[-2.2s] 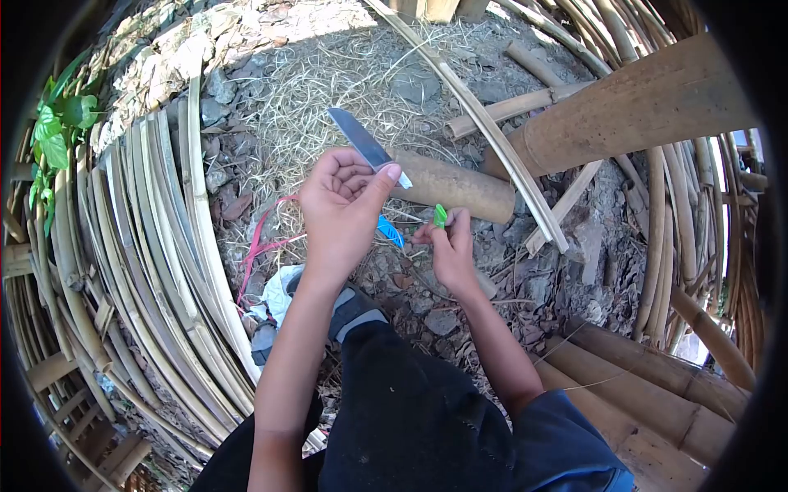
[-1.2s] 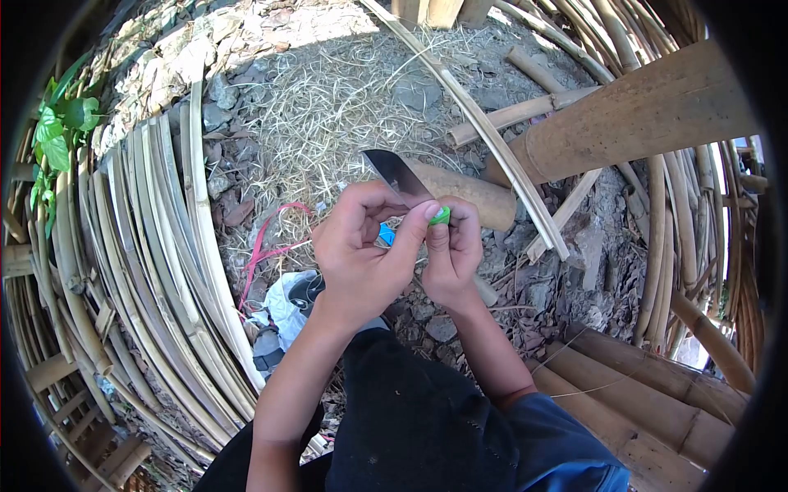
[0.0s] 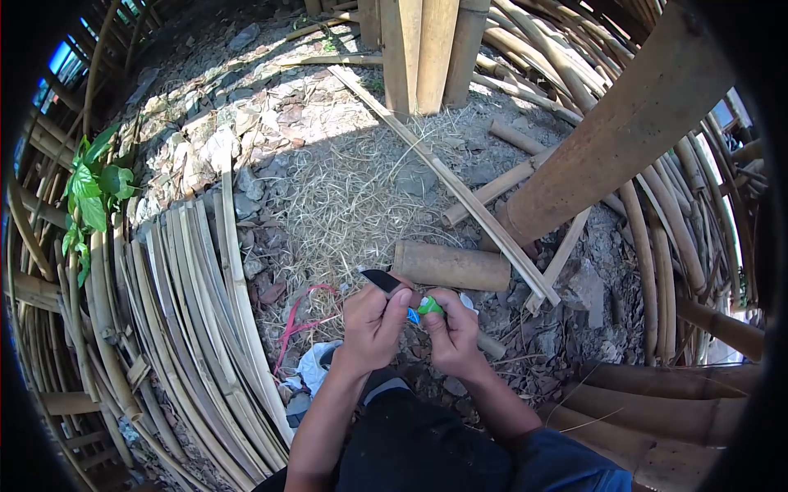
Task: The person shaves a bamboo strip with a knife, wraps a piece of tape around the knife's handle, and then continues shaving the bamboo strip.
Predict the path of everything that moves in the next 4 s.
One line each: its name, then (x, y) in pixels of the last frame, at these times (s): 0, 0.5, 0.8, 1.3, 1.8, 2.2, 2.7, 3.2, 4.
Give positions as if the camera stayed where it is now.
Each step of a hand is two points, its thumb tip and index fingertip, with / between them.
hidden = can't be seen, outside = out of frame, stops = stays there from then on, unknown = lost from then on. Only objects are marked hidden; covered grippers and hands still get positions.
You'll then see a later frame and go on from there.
steel knife blade: (387, 282) (408, 261) (416, 264) (419, 267) (440, 255) (476, 248) (448, 234) (452, 236) (454, 237)
green knife handle: (430, 306) (425, 302) (427, 298) (428, 308) (436, 297) (448, 274) (430, 249) (436, 251) (437, 252)
short thick wooden stick: (489, 344) (489, 344) (489, 344) (489, 344) (489, 344) (484, 334) (479, 321) (498, 306) (452, 240)
left hand: (402, 291)/(410, 292) (411, 289)/(414, 285) (403, 275)/(403, 261) (422, 277)/(426, 282) (425, 289)/(426, 281) (442, 285)/(443, 271) (434, 253)/(428, 246) (437, 260)/(433, 253) (438, 262)/(434, 254)
right hand: (427, 309)/(424, 297) (426, 307)/(415, 305) (423, 302)/(420, 295) (423, 309)/(423, 297) (433, 298)/(430, 287) (449, 293)/(448, 282) (464, 331)/(483, 312) (490, 311)/(488, 304) (462, 261)/(475, 251)

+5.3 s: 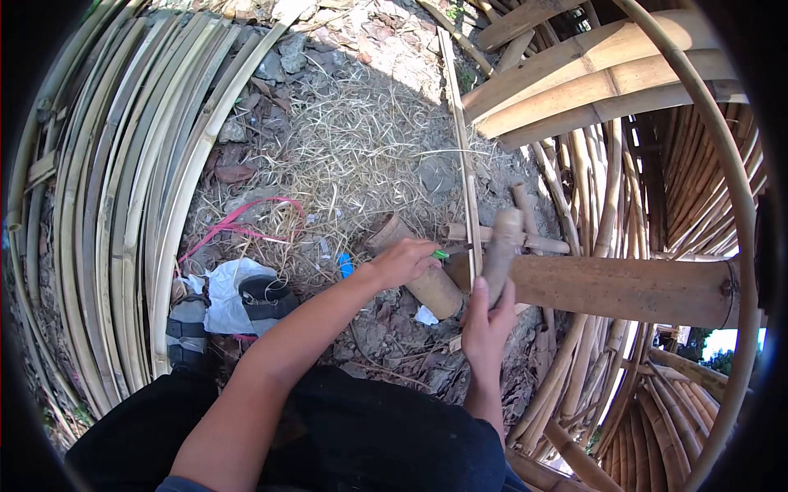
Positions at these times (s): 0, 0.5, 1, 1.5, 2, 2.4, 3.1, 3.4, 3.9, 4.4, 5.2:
steel knife blade: (462, 252) (468, 257) (455, 234) (440, 207) (534, 220) (478, 149) (304, 237) (299, 229) (198, 208) (181, 245) (243, 204)
green knife handle: (440, 255) (445, 260) (443, 258) (427, 237) (485, 260) (417, 254) (310, 292) (305, 288) (218, 261) (235, 253) (259, 244)
short thick wooden stick: (497, 263) (582, 291) (484, 281) (456, 317) (384, 328) stops
long pale bamboo strip: (188, 184) (188, 184) (188, 184) (188, 184) (188, 184) (188, 184) (183, 195) (187, 177) (159, 184) (237, 191) (247, 203)
left hand: (434, 260)/(437, 249) (440, 267)/(441, 256) (438, 265)/(440, 254) (432, 250)/(428, 252) (489, 276)/(473, 278) (277, 185)/(260, 178) (158, 299)/(149, 289) (169, 288)/(150, 280) (136, 288)/(136, 294) (156, 323)/(153, 322) (158, 341)/(157, 339)
right hand: (522, 293)/(516, 291) (543, 304)/(538, 299) (512, 298)/(498, 312) (450, 338)/(442, 341) (506, 292)/(488, 262) (473, 194)/(418, 197) (318, 258)/(298, 278) (314, 251)/(293, 276) (206, 237)/(208, 256) (193, 257)/(205, 290) (245, 221)/(249, 252)

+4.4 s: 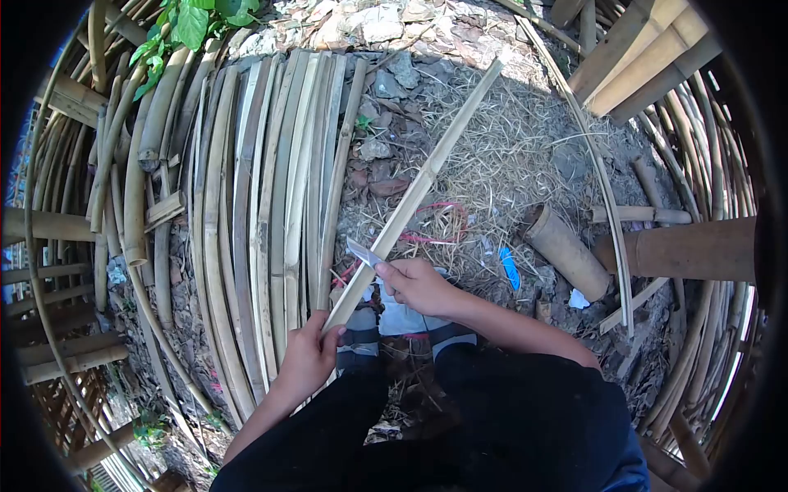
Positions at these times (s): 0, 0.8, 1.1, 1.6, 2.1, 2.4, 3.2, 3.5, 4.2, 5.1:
steel knife blade: (364, 255) (418, 211) (383, 258) (411, 215) (397, 252) (396, 256) (433, 220) (398, 255) (422, 231) (432, 213)
green knife handle: (425, 255) (438, 246) (415, 290) (442, 239) hidden hidden hidden hidden hidden hidden
long pale bamboo strip: (412, 200) (421, 210) (426, 206) (422, 206) (421, 213) (422, 214) stops
left hand: (340, 328)/(335, 328) (339, 345)/(337, 343) (342, 342)/(336, 339) (338, 340)/(332, 342) (345, 339)/(337, 350) (354, 340)/(338, 356) (347, 348)/(338, 372) stops
right hand: (380, 263)/(391, 292) (423, 227)/(429, 254) (396, 266)/(410, 293) (430, 214)/(437, 237) (415, 263)/(433, 270) (408, 271)/(430, 269) (446, 240)/(458, 247) (411, 276)/(430, 274) (439, 242)/(459, 239) (451, 227)/(443, 243)

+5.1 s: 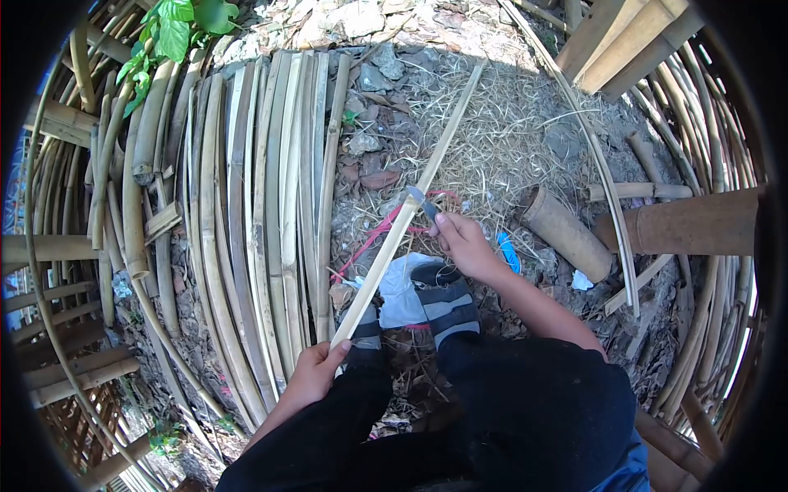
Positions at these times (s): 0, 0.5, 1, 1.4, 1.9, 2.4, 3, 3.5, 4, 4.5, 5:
steel knife blade: (422, 202) (414, 184) (434, 192) (390, 218) (401, 211) (407, 197) (412, 226) (411, 220) (412, 222) (418, 217) (446, 190)
green knife handle: hidden (435, 207) (440, 222) (440, 216) (442, 210) (443, 202) hidden hidden hidden hidden (472, 240)
long pale bamboo strip: (410, 209) (409, 210) (418, 198) (431, 187) (416, 199) (419, 208) stops
right hand: (442, 214)/(436, 231) (413, 203)/(421, 205) (422, 210)/(420, 218) (424, 229)/(429, 221) (428, 216)/(432, 207) (425, 212)/(436, 212) (429, 240)/(445, 238) (428, 233)/(447, 232) (430, 233)/(449, 229) (432, 228)/(455, 224) (463, 200)/(456, 221)

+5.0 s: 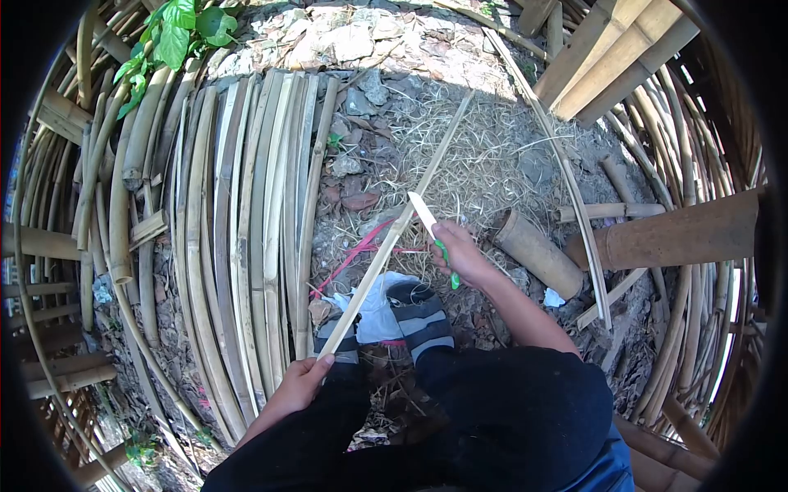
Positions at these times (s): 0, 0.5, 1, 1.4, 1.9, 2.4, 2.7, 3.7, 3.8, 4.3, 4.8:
steel knife blade: (422, 212) (397, 248) (396, 228) (405, 229) (399, 227) (405, 227) (402, 227) (388, 254) (369, 282) (459, 206) (364, 282)
right hand: (438, 221)/(431, 241) (411, 250)/(422, 253) (416, 246)/(428, 250) (419, 247)/(430, 246) (406, 246)/(413, 249) (414, 244)/(422, 244) (411, 245)/(418, 246) (401, 274)/(417, 271) (391, 289)/(408, 283) (439, 222)/(454, 234) (381, 293)/(402, 292)

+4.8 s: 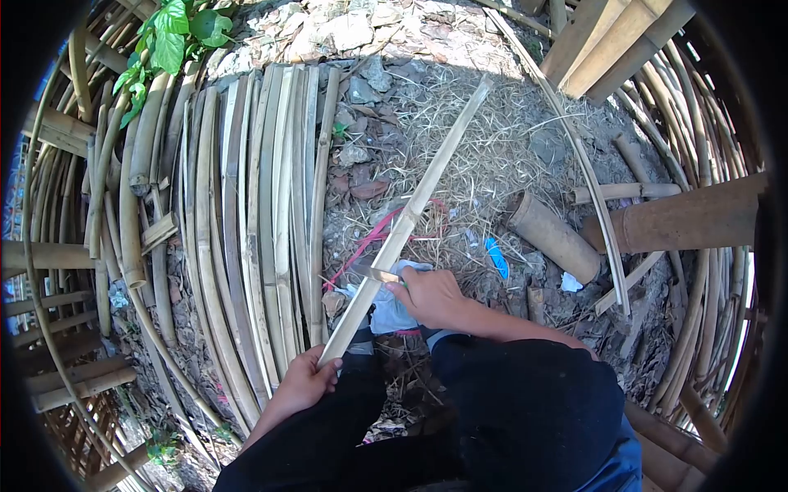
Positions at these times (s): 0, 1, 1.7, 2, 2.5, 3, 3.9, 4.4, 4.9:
steel knife blade: (374, 273) (403, 222) (420, 211) (399, 197) (383, 200) (376, 207) (386, 185) (459, 149) (408, 222)
green knife handle: hidden hidden (443, 217) (415, 211) (412, 212) (405, 216) (409, 203) (470, 169) (430, 255)
long pale bamboo strip: (405, 223) (404, 221) (406, 219) (405, 220) (406, 219) (403, 219) (402, 215) (401, 218) (384, 229)
left hand: (341, 361)/(339, 366) (339, 358)/(341, 353) (339, 358)/(339, 359) (338, 358)/(338, 359) (337, 357)/(335, 358) (333, 357)/(333, 358) (331, 359)/(331, 362) (331, 363)/(330, 370) (323, 337)/(327, 356)
right hand: (392, 283)/(414, 281) (420, 234)/(440, 234) (418, 213)/(428, 221) (404, 215)/(415, 212) (415, 222)/(417, 214) (414, 222)/(414, 214) (413, 216)/(416, 209) (462, 171)/(472, 170) (418, 243)/(415, 258)

